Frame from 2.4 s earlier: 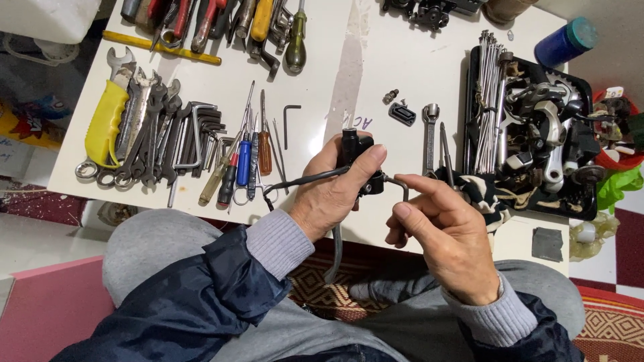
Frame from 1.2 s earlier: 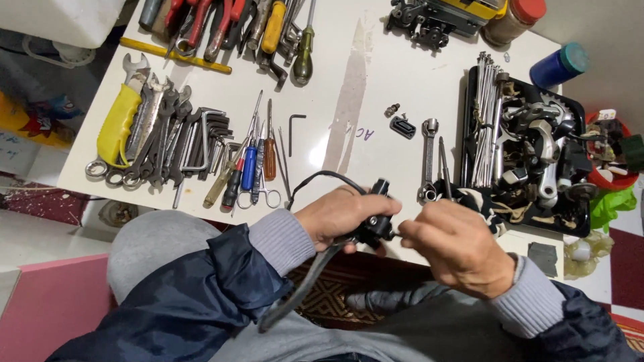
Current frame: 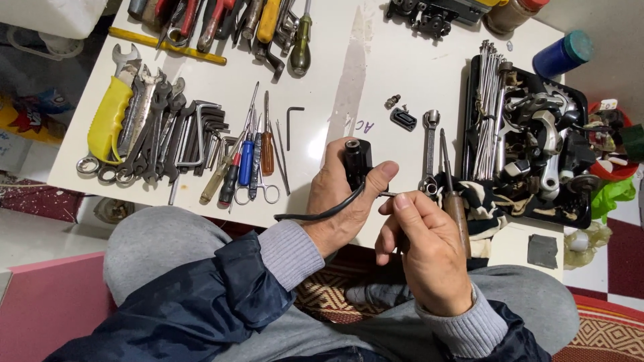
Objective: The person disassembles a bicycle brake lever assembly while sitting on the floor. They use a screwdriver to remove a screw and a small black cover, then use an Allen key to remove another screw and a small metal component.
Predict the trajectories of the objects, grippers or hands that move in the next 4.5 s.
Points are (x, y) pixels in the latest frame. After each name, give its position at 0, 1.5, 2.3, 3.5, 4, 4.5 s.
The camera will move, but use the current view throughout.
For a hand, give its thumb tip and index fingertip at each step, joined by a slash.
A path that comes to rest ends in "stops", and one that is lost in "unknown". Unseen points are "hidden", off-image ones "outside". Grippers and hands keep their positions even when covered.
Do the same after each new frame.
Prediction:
black brake lever assembly with silver lever and cable: (357, 179) (372, 204) (366, 201) (359, 186) stops
dark L-shaped Allen key: (390, 195) (396, 220) (405, 200) (407, 174) (437, 165) (425, 169)
left hand: (392, 168)/(358, 148) (397, 182)/(382, 201) (395, 179)/(388, 193) (378, 153)/(368, 170) (381, 154)/(387, 167) (383, 156)/(376, 168)
right hand: (402, 196)/(382, 213) (390, 231)/(409, 243) (420, 189)/(405, 173) (409, 186)/(415, 181) (423, 171)/(424, 158) (410, 171)/(420, 171)

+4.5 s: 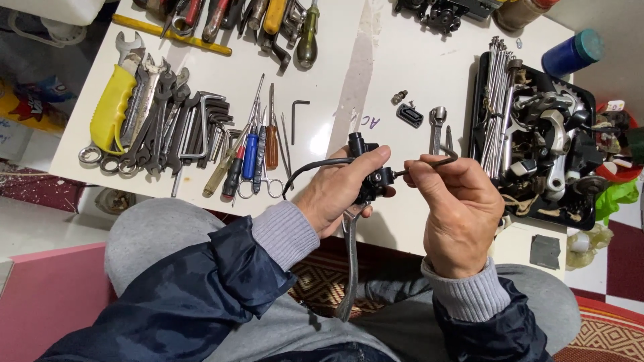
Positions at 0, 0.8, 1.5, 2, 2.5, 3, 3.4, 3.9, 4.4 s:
dark L-shaped Allen key: (433, 164) (435, 157) (428, 152) (429, 152) (427, 151) (427, 156) (426, 159) (428, 152) (425, 150)
right hand: (417, 166)/(428, 165) (412, 159)/(425, 150) (405, 154)/(420, 145) (409, 153)/(412, 142) (410, 153)/(410, 142) (406, 153)/(407, 144) (414, 157)/(431, 149) (414, 154)/(426, 151) (407, 147)/(412, 143)

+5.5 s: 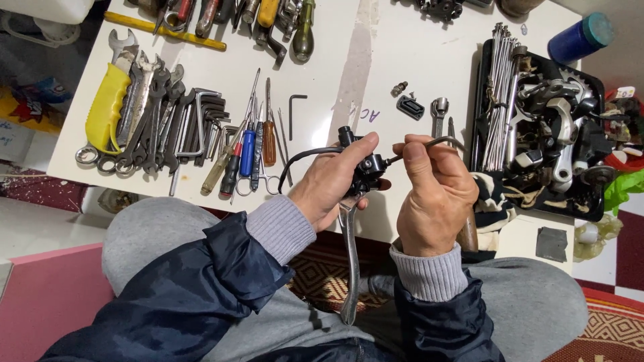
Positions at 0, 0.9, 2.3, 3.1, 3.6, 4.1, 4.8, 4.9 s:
dark L-shaped Allen key: (430, 144) (429, 143) (440, 146) (431, 152) (427, 146) (428, 145) (434, 153) (421, 158)
left hand: (385, 130)/(375, 152) (382, 132)/(372, 152) (386, 129)/(376, 151) (387, 141)/(369, 152) (390, 146)/(373, 151) (395, 150)/(373, 151) (396, 153)/(371, 149) (397, 155)/(366, 148)
right hand: (409, 142)/(412, 136) (408, 142)/(408, 133) (425, 145)/(435, 123) (408, 145)/(420, 151) (412, 144)/(411, 134) (415, 146)/(421, 137) (420, 148)/(422, 144) (429, 151)/(427, 145)

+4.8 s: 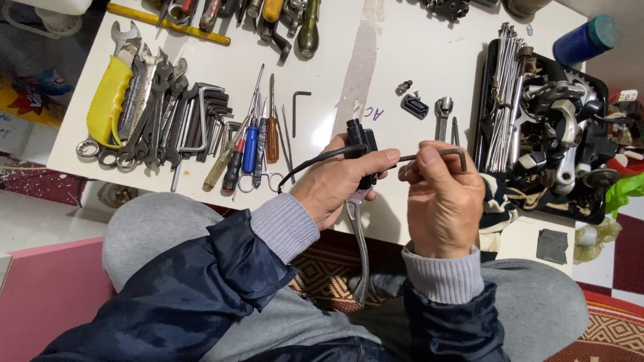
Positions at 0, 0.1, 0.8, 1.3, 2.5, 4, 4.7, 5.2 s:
black brake lever assembly with silver lever and cable: (362, 167) (362, 167) (371, 163) (369, 162) (372, 167) stops
dark L-shaped Allen key: (439, 153) (426, 158) (417, 170) (415, 169) (411, 177) (410, 184) (412, 182) (422, 173)
left hand: (402, 152)/(375, 148) (402, 154)/(370, 146) (394, 169)/(380, 150) (393, 168)/(376, 142) (396, 179)/(379, 137) (393, 193)/(375, 133) stops
right hand: (426, 148)/(427, 144) (434, 150)/(433, 145) (426, 172)/(426, 170) (422, 171)/(435, 170) (415, 180)/(419, 179) (412, 189)/(416, 188) (414, 187)/(416, 182) (429, 184)/(421, 172)

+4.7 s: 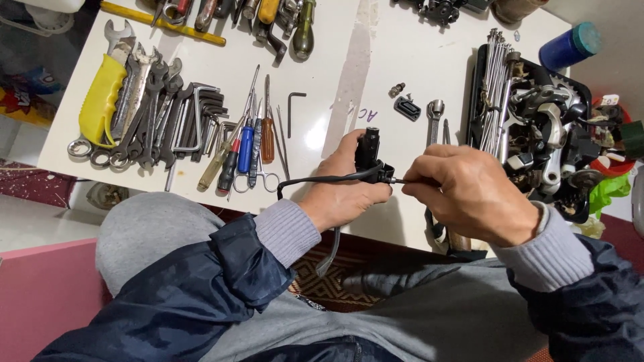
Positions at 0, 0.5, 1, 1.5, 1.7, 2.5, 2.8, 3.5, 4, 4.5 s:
dark L-shaped Allen key: (404, 181) (415, 173) (409, 175) (410, 175) (409, 176) (421, 194) (416, 191) (412, 196) (407, 196) (405, 193)
left hand: (388, 191)/(371, 135) (389, 189)/(368, 133) (393, 196)/(373, 136) (394, 198)/(376, 137) (393, 197)/(376, 138) (406, 188)/(392, 165) (399, 186)/(390, 164) (398, 192)/(387, 169) (404, 191)/(379, 176) (412, 176)/(381, 175)
right hand: (407, 186)/(409, 181) (421, 183)/(413, 172) (420, 177)/(410, 180) (418, 176)/(411, 175) (419, 176)/(412, 177) (414, 195)/(414, 177) (435, 190)/(424, 178) (420, 206)/(421, 221) (413, 203)/(408, 203) (416, 200)/(416, 201)

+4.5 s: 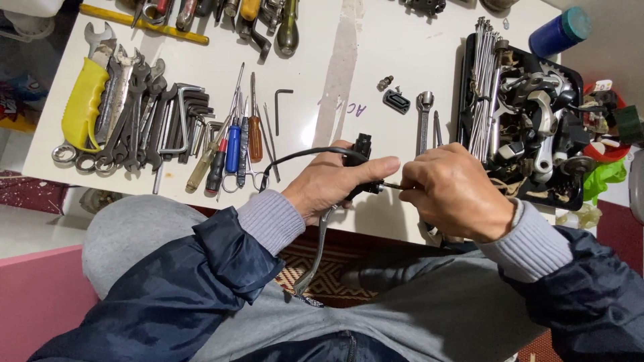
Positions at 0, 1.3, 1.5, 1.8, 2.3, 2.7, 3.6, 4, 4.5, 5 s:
black brake lever assembly with silver lever and cable: (357, 173) (357, 171) (358, 170) (355, 169) (356, 168) (348, 170) (343, 162) stops
dark L-shaped Allen key: (396, 186) (388, 187) (389, 187) (383, 188) (387, 190) (381, 180) (401, 127) (389, 131) (382, 167) (381, 170)
left hand: (399, 167)/(371, 168) (400, 165)/(368, 167) (402, 165)/(369, 166) (407, 161)/(379, 168) (394, 160)/(366, 171) (378, 137)/(355, 157) (368, 127)/(344, 149) (365, 123)/(343, 146) (373, 127)/(348, 146) (375, 166)/(352, 155)
right hand: (407, 192)/(407, 194) (391, 192)/(388, 196) (392, 188)/(390, 189) (384, 186)/(384, 192) (393, 193)/(390, 193) (383, 188)/(379, 182) (399, 137)/(396, 129) (389, 141)/(385, 135) (384, 173)/(375, 167) (387, 175)/(378, 171)

